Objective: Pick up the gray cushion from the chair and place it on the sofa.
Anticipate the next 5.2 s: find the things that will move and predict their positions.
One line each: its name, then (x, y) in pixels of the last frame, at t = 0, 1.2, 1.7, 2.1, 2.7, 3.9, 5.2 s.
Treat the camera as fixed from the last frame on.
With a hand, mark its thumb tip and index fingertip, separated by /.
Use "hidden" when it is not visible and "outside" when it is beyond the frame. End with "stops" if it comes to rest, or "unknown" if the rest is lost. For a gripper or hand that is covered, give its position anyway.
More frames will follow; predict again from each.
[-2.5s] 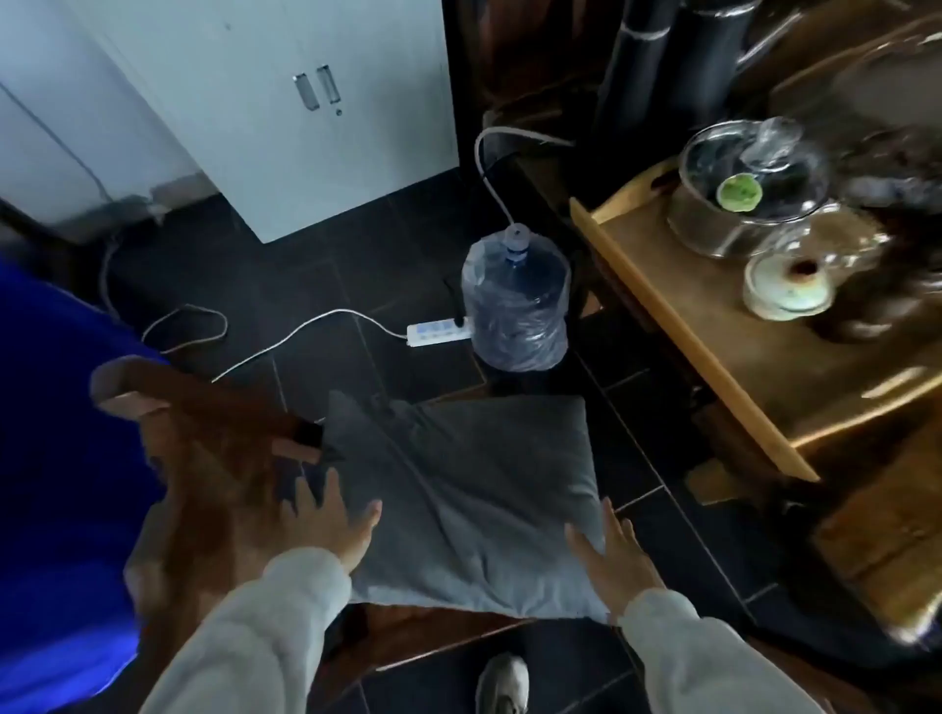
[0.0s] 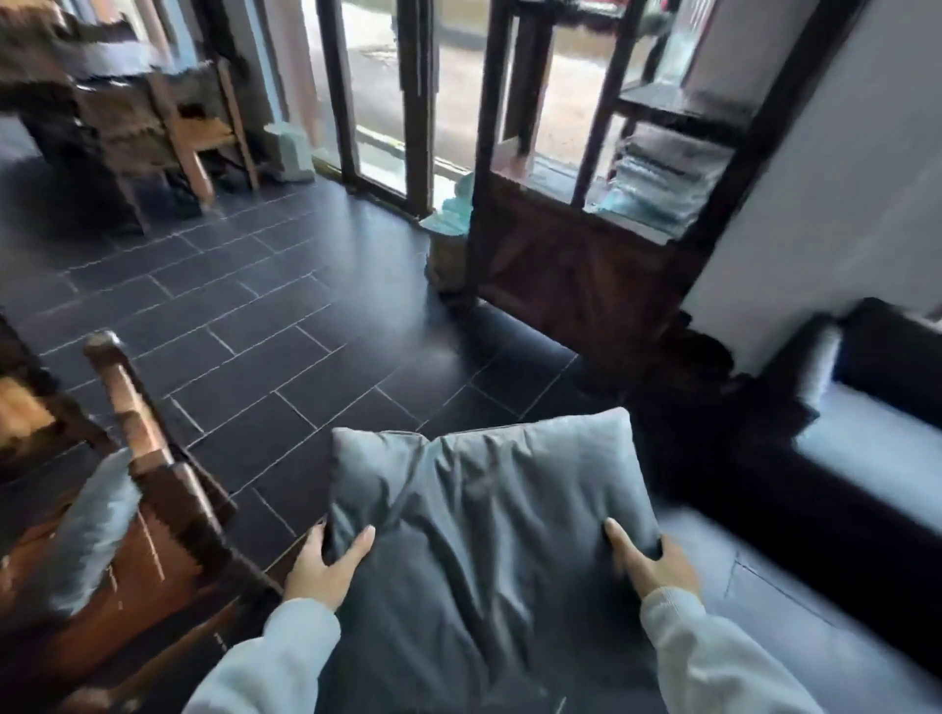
gray leather cushion: (489, 567) (932, 435) outside outside outside outside outside
left hand: (369, 535)/(336, 526) (808, 354)/(785, 342) outside/(934, 371) outside outside (939, 376)/(933, 360) (867, 362)/(849, 342)
right hand: (610, 521)/(637, 535) outside outside outside outside outside outside

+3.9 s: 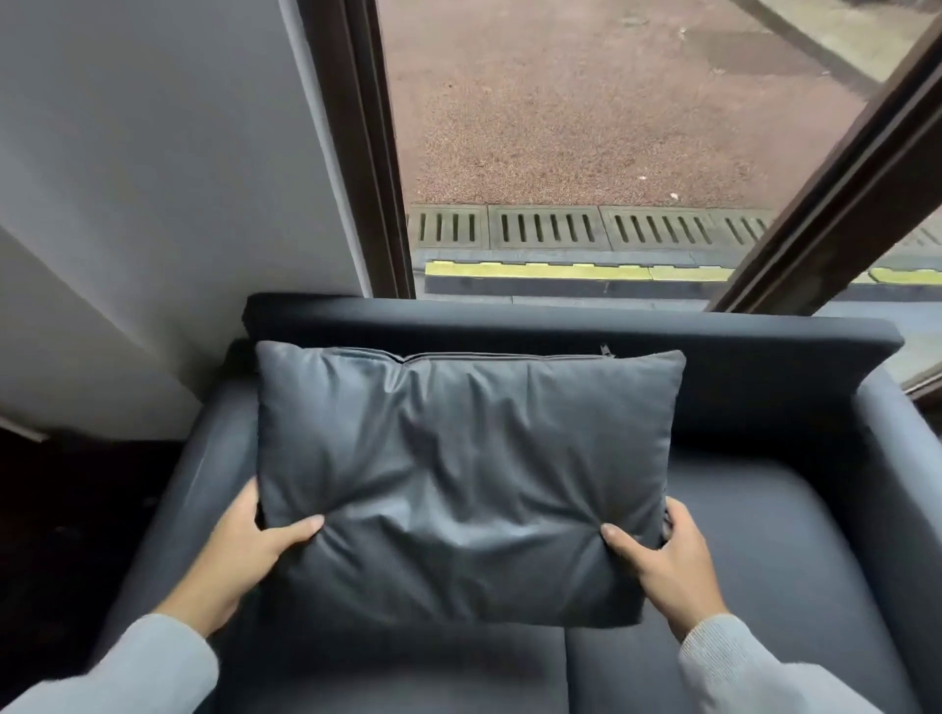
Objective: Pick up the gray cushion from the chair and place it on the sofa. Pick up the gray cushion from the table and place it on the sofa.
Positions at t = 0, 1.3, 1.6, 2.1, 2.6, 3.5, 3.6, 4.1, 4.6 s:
gray leather cushion: (465, 493) (414, 402) (413, 399) (405, 394) (404, 392) (306, 339) (306, 339) hidden hidden
left hand: (326, 523)/(307, 477) (311, 435)/(275, 399) (311, 435)/(264, 403) (300, 362)/(237, 362) (294, 339)/(236, 346) outside outside unknown
right hand: (602, 535)/(631, 503) (517, 444)/(535, 421) (511, 448)/(543, 422) (519, 385)/(569, 374) (511, 369)/(570, 357) outside outside unknown

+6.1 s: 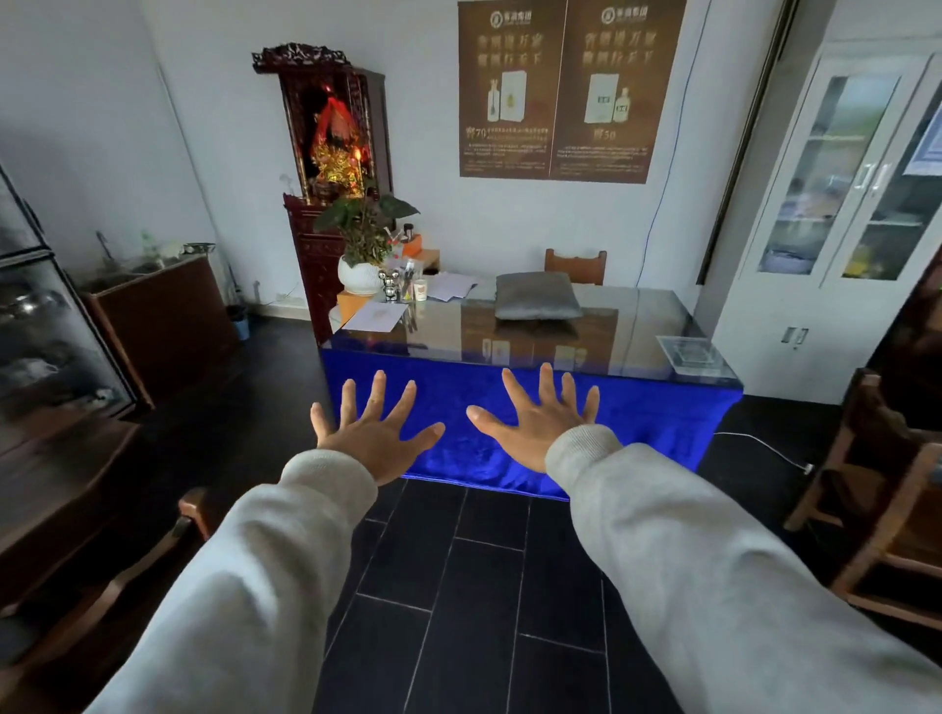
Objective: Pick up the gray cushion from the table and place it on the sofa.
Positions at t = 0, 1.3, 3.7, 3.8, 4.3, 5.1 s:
gray leather cushion: (536, 296) (536, 296) (542, 303) (542, 304) (535, 302) (542, 274)
left hand: (441, 423)/(408, 378) (541, 271)/(526, 254) (538, 267)/(530, 271) (536, 268)/(528, 274) (506, 272)/(494, 293) (507, 259)/(500, 267)
right hand: (470, 409)/(506, 370) (551, 262)/(567, 254) (545, 313)/(541, 324) (547, 312)/(545, 323) (576, 284)/(585, 306) (577, 266)/(583, 272)

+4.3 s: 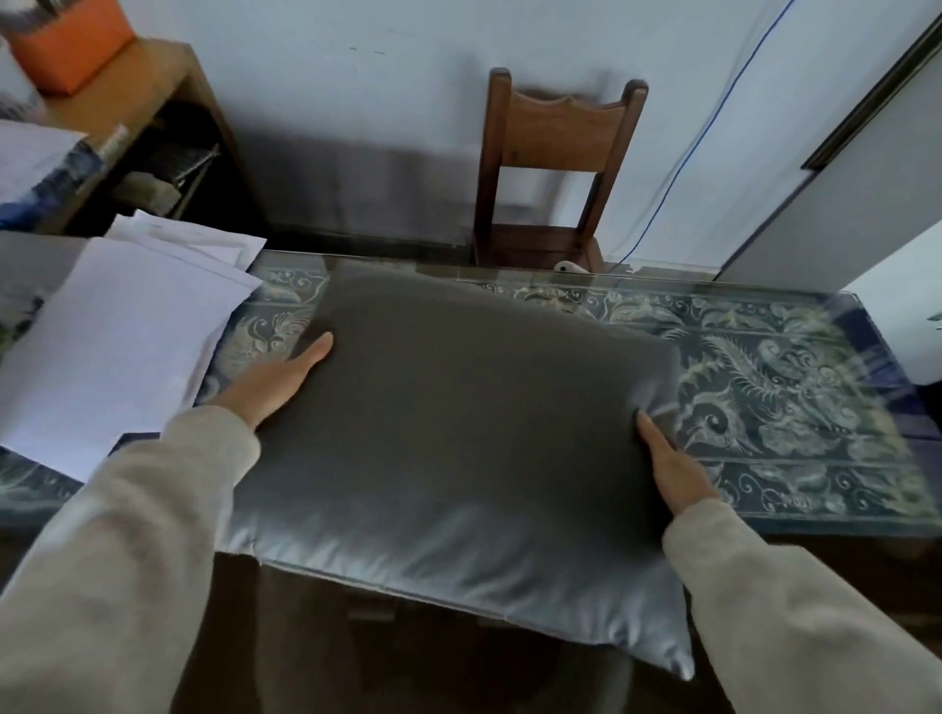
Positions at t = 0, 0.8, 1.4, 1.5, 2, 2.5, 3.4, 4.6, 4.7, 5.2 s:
gray leather cushion: (468, 449) (511, 505) hidden hidden hidden hidden hidden hidden hidden hidden
left hand: (338, 329)/(315, 371) (276, 455)/(263, 440) unknown
right hand: (635, 402)/(642, 440) (711, 454)/(715, 442) unknown

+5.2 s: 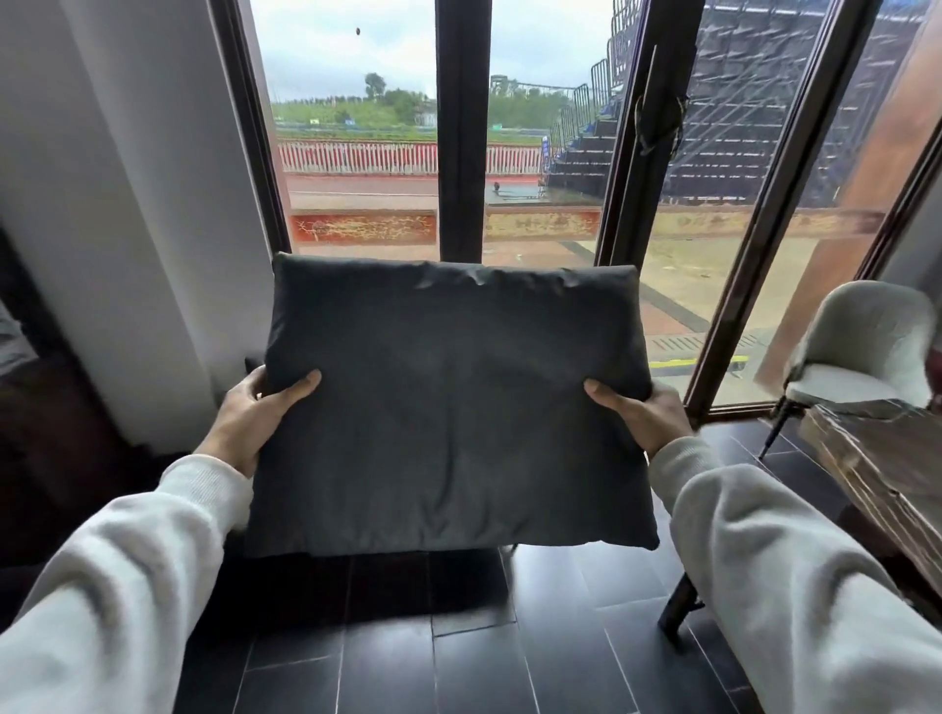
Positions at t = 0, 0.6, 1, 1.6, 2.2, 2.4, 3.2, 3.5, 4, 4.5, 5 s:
gray leather cushion: (455, 406) (515, 319) (491, 307) (453, 260) (431, 283) (427, 299) (423, 373) (426, 383) stops
left hand: (318, 372)/(309, 363) (416, 304)/(395, 307) (410, 292)/(396, 295) (391, 261)/(383, 251) (379, 288)/(371, 284) (377, 303)/(371, 299) (379, 379)/(373, 375) (380, 390)/(374, 384) (386, 387)/(375, 386) stops
right hand: (586, 387)/(602, 385) (590, 307)/(596, 307) (557, 300)/(565, 299) (511, 272)/(521, 269) (475, 283)/(482, 280) (467, 297)/(473, 295) (459, 375)/(464, 371) (459, 388)/(462, 382) stops

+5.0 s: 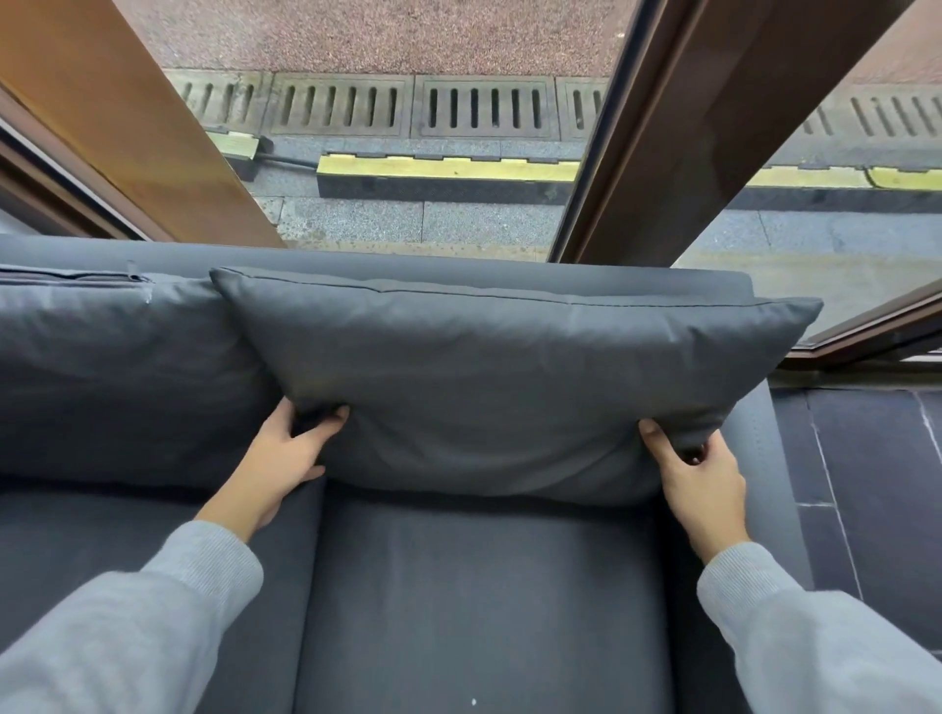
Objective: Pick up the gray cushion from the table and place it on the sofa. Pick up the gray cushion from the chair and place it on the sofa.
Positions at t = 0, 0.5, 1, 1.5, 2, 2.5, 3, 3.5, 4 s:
gray leather cushion: (503, 390) (507, 392) (508, 392) (495, 465) (495, 465) (495, 465) (495, 465) hidden hidden
left hand: (343, 405)/(330, 385) (315, 353)/(285, 334) (323, 314)/(280, 314) (402, 285)/(322, 231) unknown
right hand: (647, 420)/(664, 425) (694, 381)/(751, 357) (691, 343)/(734, 321) (829, 396)/(827, 322) unknown

